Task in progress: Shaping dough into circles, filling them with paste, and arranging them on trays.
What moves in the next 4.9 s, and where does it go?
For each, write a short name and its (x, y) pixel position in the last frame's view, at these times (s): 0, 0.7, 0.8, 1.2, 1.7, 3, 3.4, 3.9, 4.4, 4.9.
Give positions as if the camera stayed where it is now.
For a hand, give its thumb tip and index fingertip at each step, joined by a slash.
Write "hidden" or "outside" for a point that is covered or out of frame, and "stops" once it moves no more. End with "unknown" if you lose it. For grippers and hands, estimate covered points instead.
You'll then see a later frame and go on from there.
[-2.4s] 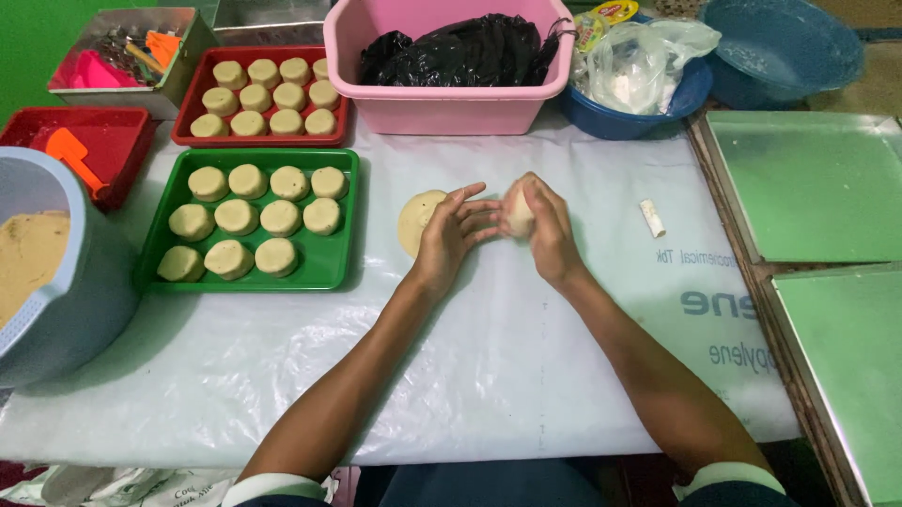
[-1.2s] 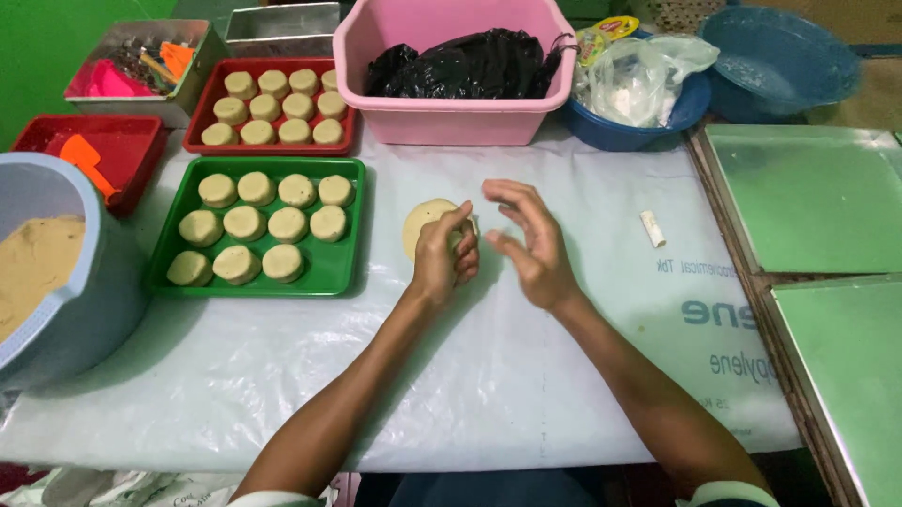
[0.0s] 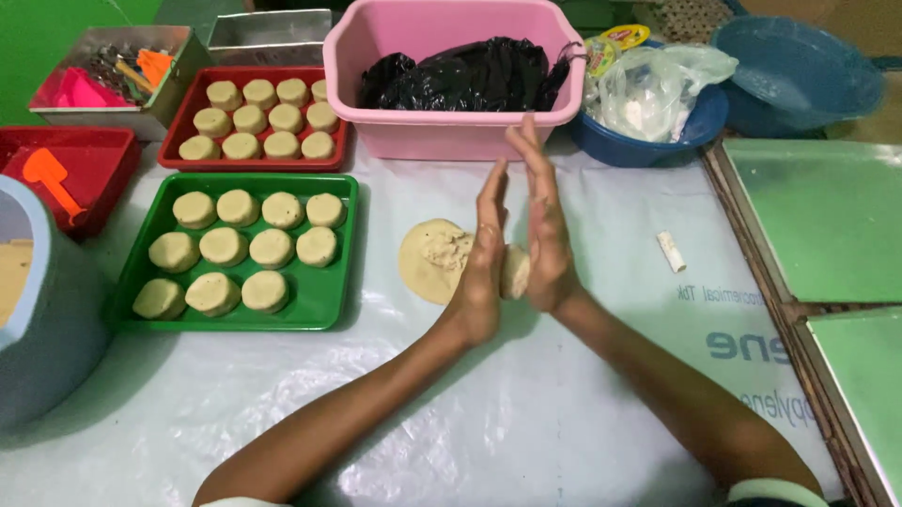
round dough piece: (514, 270) (491, 264) (467, 253) hidden hidden hidden (542, 252) (494, 223) (508, 241) (510, 242)
left hand: (488, 224)/(500, 156) (473, 214)/(460, 125) (439, 189)/(415, 116) (533, 285)/(514, 158) (567, 315)/(537, 163) (519, 232)/(475, 135) (557, 262)/(528, 200) (519, 236)/(482, 171) (519, 239)/(490, 181) (518, 241)/(487, 183)
right hand: (541, 202)/(506, 128) (515, 239)/(497, 194) (468, 271)/(463, 180) (515, 294)/(537, 224) (566, 187)/(525, 139) (506, 276)/(510, 231) (620, 180)/(562, 124) (487, 256)/(487, 189) (491, 259)/(488, 208) (489, 260)/(487, 197)

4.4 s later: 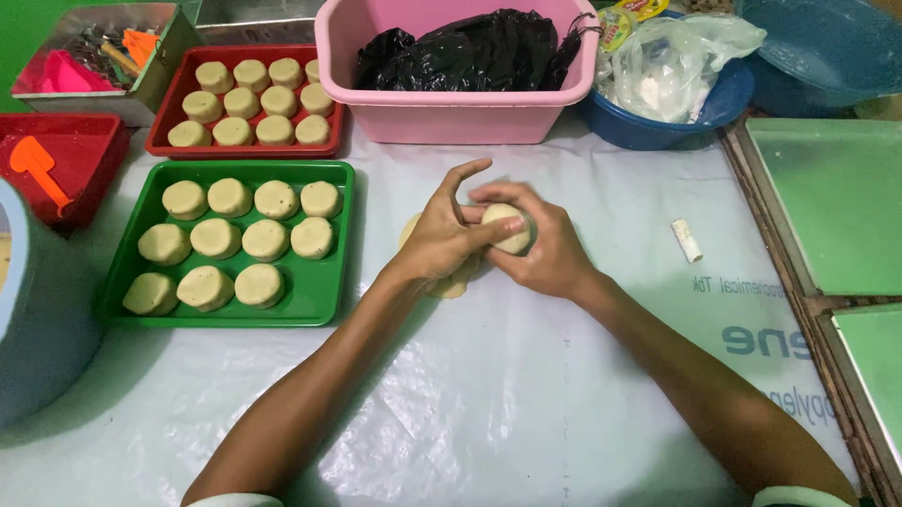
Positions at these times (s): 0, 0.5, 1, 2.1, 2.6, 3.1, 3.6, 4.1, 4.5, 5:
round dough piece: (505, 228) (506, 229) (503, 229) (496, 231) (503, 238) (501, 241) (496, 225) (484, 211) (482, 230) (482, 227)
left hand: (515, 225)/(486, 164) (514, 228)/(483, 166) (517, 246)/(484, 159) (512, 246)/(485, 174) (516, 256)/(489, 175) (514, 239)/(490, 178) (514, 234)/(478, 165) (516, 227)/(499, 178) (515, 257)/(507, 245) (514, 251)/(506, 240)
right hand: (486, 247)/(482, 194) (484, 248)/(481, 182) (481, 256)/(471, 201) (479, 240)/(475, 201) (483, 251)/(476, 227) (473, 251)/(468, 213) (482, 246)/(483, 190) (485, 239)/(483, 187) (480, 231)/(464, 214) (492, 230)/(468, 206)

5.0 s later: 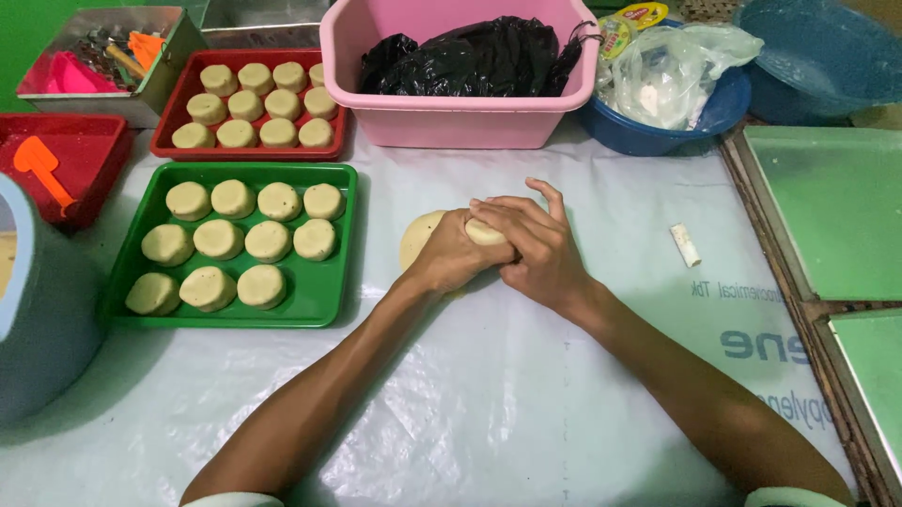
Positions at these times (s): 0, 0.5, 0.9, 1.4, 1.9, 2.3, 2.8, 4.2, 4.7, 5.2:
round dough piece: (486, 231) (486, 229) (479, 237) (507, 246) (508, 242) (503, 238) (514, 239) stops
left hand: (518, 255)/(510, 244) (521, 255)/(513, 233) (490, 210)/(487, 196) (520, 246)/(497, 185) (523, 262)/(490, 179) (512, 231)/(483, 177) (524, 255)/(492, 184) (519, 231)/(497, 181) (531, 258)/(501, 177) (519, 234)/(485, 178)
right hand: (496, 234)/(474, 209) (487, 240)/(475, 201) (459, 256)/(473, 211) (471, 260)/(480, 217) (479, 250)/(478, 222) (478, 254)/(479, 186) (479, 252)/(486, 214) (476, 248)/(484, 230) (478, 254)/(486, 236) (484, 251)/(488, 234)

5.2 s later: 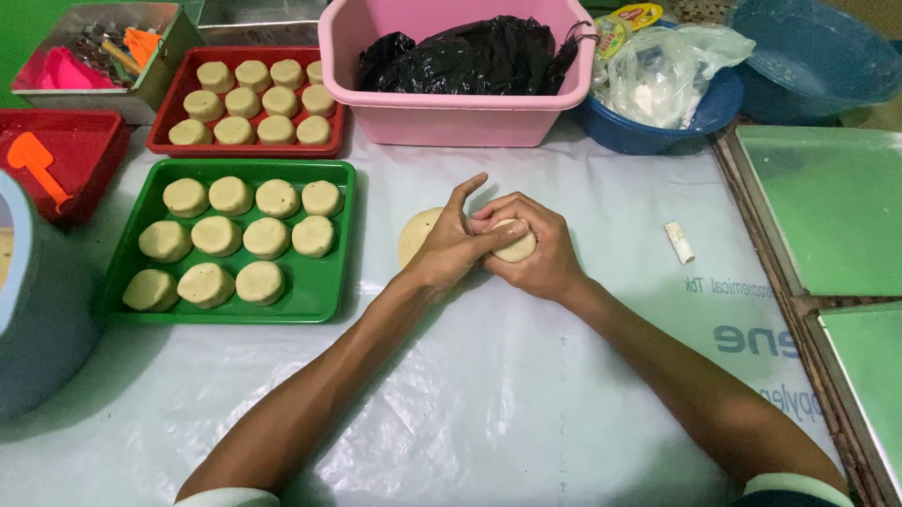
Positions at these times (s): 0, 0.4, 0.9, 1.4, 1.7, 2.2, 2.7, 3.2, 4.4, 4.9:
round dough piece: (512, 239) (505, 238) (489, 218) (302, 270) (306, 292) stops
rough lump of dough: (423, 241) (423, 241) (423, 241) (423, 241) (423, 241) (431, 260) (428, 278) (423, 282) (454, 256) (486, 218)
left hand: (515, 230)/(480, 176) (520, 248)/(482, 174) (488, 233)/(435, 176) (486, 348)/(476, 345) (488, 350)/(471, 349) (413, 262)/(386, 219) (426, 293)/(412, 273) (370, 265)/(383, 267) (386, 267)/(394, 251) (392, 274)/(400, 259)
right hand: (480, 247)/(485, 231) (469, 248)/(474, 228) (499, 237)/(475, 202) (318, 293)/(277, 259) (317, 303)/(295, 275) (435, 240)/(425, 221) (404, 236)/(423, 251) (399, 290)/(404, 261) (438, 241)/(456, 246) (471, 175)/(481, 192)

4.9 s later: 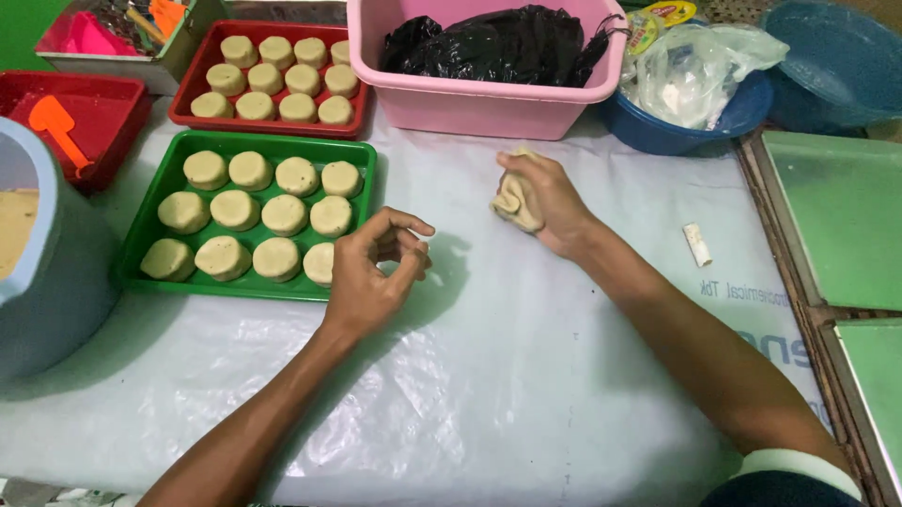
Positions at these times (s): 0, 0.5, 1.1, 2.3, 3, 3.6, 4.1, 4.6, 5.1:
rough lump of dough: (517, 197) (502, 215) (527, 88) (411, 27) (407, 30) hidden hidden hidden hidden
black plastic bag: (488, 49) (488, 49) (488, 49) (500, 44) (488, 25) (494, 37) (494, 49) (491, 26) (491, 26)
left hand: (419, 248)/(428, 233) (428, 237)/(434, 227) (444, 104)/(436, 73) (434, 128)/(435, 74) (435, 123)/(432, 65) (448, 45)/(459, 40) (437, 89)/(437, 104) (484, 207)/(484, 160) (455, 250)/(450, 236)
right hand: (502, 154)/(511, 172) (475, 229)/(473, 200) (496, 102)/(497, 100) (422, 67)/(417, 76) outside (480, 78)/(467, 77) (477, 120)/(471, 101) (462, 35)/(454, 28) (366, 159)/(343, 148)

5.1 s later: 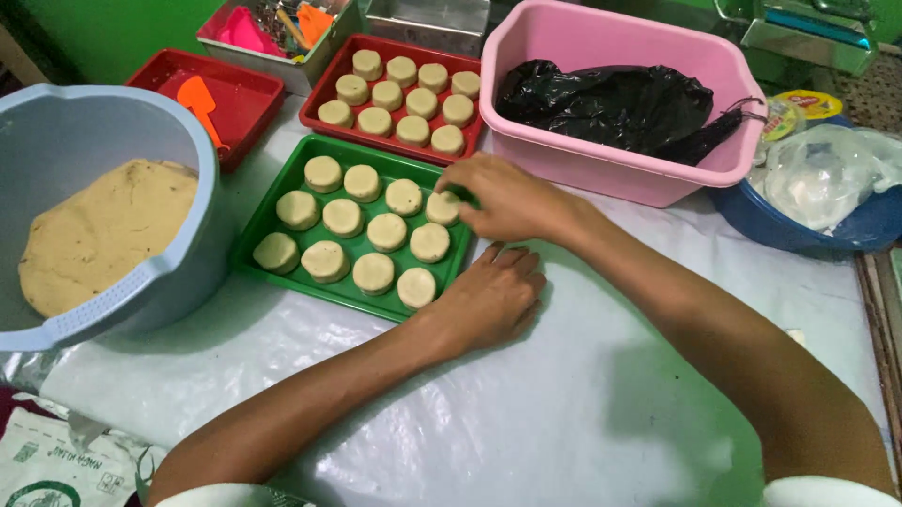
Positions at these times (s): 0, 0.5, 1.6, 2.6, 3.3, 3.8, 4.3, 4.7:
round dough piece: (443, 207) (442, 217) (608, 284) (621, 284) stops
small white tube stamp: (795, 337) (795, 337) (795, 337) (744, 302) (666, 282) (655, 273) (666, 275) (678, 273)
left hand: (530, 307)/(526, 291) (517, 302)/(522, 286) (622, 317)/(611, 253) (617, 317)/(625, 244) (621, 315)/(626, 243) (624, 315)/(627, 244) stops
right hand: (465, 208)/(446, 193) (441, 230)/(443, 212) (616, 282)/(605, 265) (743, 308)/(738, 278) (657, 290)/(658, 256) (642, 288)/(654, 247) (643, 281)/(659, 245) (662, 268)/(671, 240)

